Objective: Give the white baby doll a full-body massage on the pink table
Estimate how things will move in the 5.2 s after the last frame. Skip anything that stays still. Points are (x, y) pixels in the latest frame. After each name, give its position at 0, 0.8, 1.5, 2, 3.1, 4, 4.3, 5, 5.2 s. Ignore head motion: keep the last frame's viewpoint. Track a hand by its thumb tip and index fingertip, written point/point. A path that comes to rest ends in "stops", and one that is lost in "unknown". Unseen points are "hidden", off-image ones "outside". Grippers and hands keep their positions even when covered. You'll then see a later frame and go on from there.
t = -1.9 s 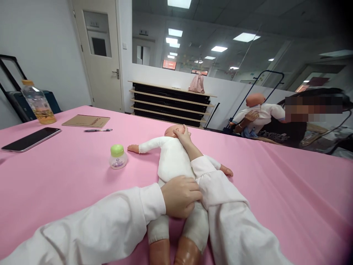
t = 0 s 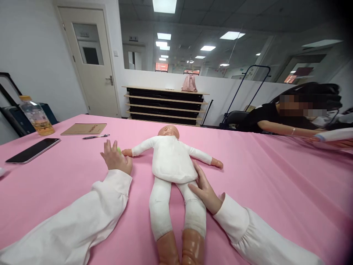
small bottle with green cap: (119, 153) (122, 151) (151, 176) (177, 200) (138, 165) stops
left hand: (127, 157)/(116, 142) (128, 155)/(118, 149) (146, 184)/(138, 172) (163, 201)/(171, 200) (145, 166)/(135, 159) (175, 233)/(187, 204) (177, 236)/(193, 221) (179, 233)/(192, 212) (174, 222)/(186, 208)
right hand: (189, 180)/(194, 160) (187, 182)/(169, 188) (187, 179)/(168, 188) (188, 177)/(166, 184) (187, 178)/(169, 186) stops

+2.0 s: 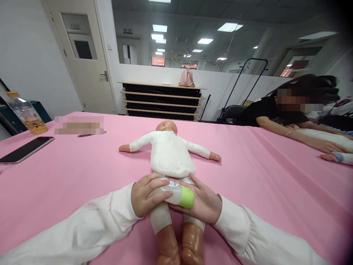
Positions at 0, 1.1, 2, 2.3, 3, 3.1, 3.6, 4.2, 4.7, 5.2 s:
small bottle with green cap: (176, 194) (137, 161) stops
left hand: (162, 195)/(170, 193) (144, 162)/(133, 155) (174, 225)/(186, 197) (177, 228)/(192, 213) (178, 225)/(191, 205) (174, 215)/(186, 201) (178, 212)/(183, 209) (181, 177)/(190, 178) (169, 163)/(173, 167) (173, 167)/(183, 163)
right hand: (186, 171)/(165, 179) (186, 172)/(168, 181) (184, 173)/(168, 182) (184, 173)/(166, 183) (183, 173)/(167, 181) (183, 173)/(166, 182) (172, 171)/(163, 168) (156, 150)/(148, 150) (172, 145)/(167, 147) (167, 143)/(158, 139)

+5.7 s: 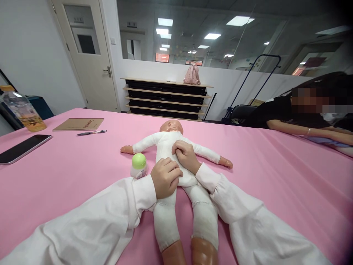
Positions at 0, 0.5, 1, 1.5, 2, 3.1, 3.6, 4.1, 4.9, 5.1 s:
left hand: (177, 173)/(182, 177) (175, 169)/(182, 167) (178, 173)/(180, 175) (179, 173)/(186, 171) (177, 174)/(183, 174) (173, 167)/(178, 162) (177, 172)/(185, 171) (175, 169)/(182, 169) stops
right hand: (178, 150)/(174, 155) (175, 147)/(165, 145) (178, 148)/(176, 153) (179, 146)/(171, 147) (175, 151)/(167, 153) (174, 146)/(165, 141) (172, 152)/(163, 152) (170, 149)/(161, 148) stops

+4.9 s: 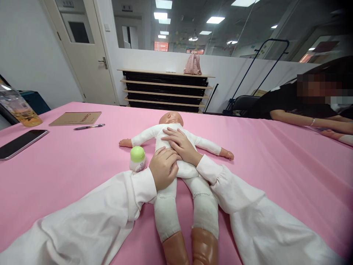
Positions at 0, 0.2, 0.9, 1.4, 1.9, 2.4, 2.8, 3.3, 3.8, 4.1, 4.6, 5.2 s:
left hand: (175, 162)/(182, 161) (175, 162)/(182, 161) (174, 160)/(180, 155) (174, 160)/(179, 155) (174, 160)/(179, 155) (174, 160)/(180, 155) (174, 159)/(180, 155) (177, 166)/(184, 167) (174, 162)/(180, 163) (178, 167)/(181, 172) (177, 166)/(182, 171) (174, 163)/(181, 166)
right hand: (170, 140)/(161, 141) (170, 141)/(161, 141) (171, 141)/(163, 141) (173, 142)/(165, 142) (173, 142)/(165, 143) (173, 141)/(165, 143) (173, 141)/(165, 143) (176, 145)/(167, 149) (177, 140)/(168, 141) (177, 144)/(168, 148) (176, 143)/(166, 145) (176, 142)/(167, 145)

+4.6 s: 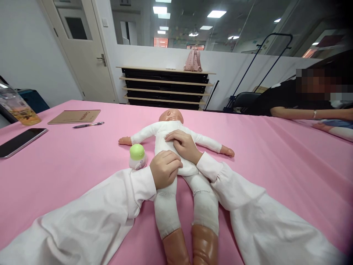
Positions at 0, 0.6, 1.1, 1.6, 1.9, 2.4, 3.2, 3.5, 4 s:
left hand: (177, 163)/(182, 168) (174, 161)/(181, 163) (176, 163)/(181, 168) (175, 161)/(183, 159) (174, 160)/(180, 163) (177, 163)/(179, 170) (173, 161)/(181, 161) stops

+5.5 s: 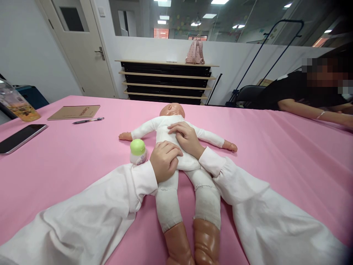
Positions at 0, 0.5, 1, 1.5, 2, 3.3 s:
left hand: (174, 155)/(182, 157) (176, 156)/(183, 157) (175, 155)/(184, 153) (175, 155)/(184, 154) (175, 155)/(183, 154) (168, 145)/(176, 141)
right hand: (179, 133)/(170, 135) (175, 134)/(164, 136) (178, 132)/(166, 130) (177, 132)/(166, 130) (176, 132)/(166, 130) (183, 133)/(174, 127)

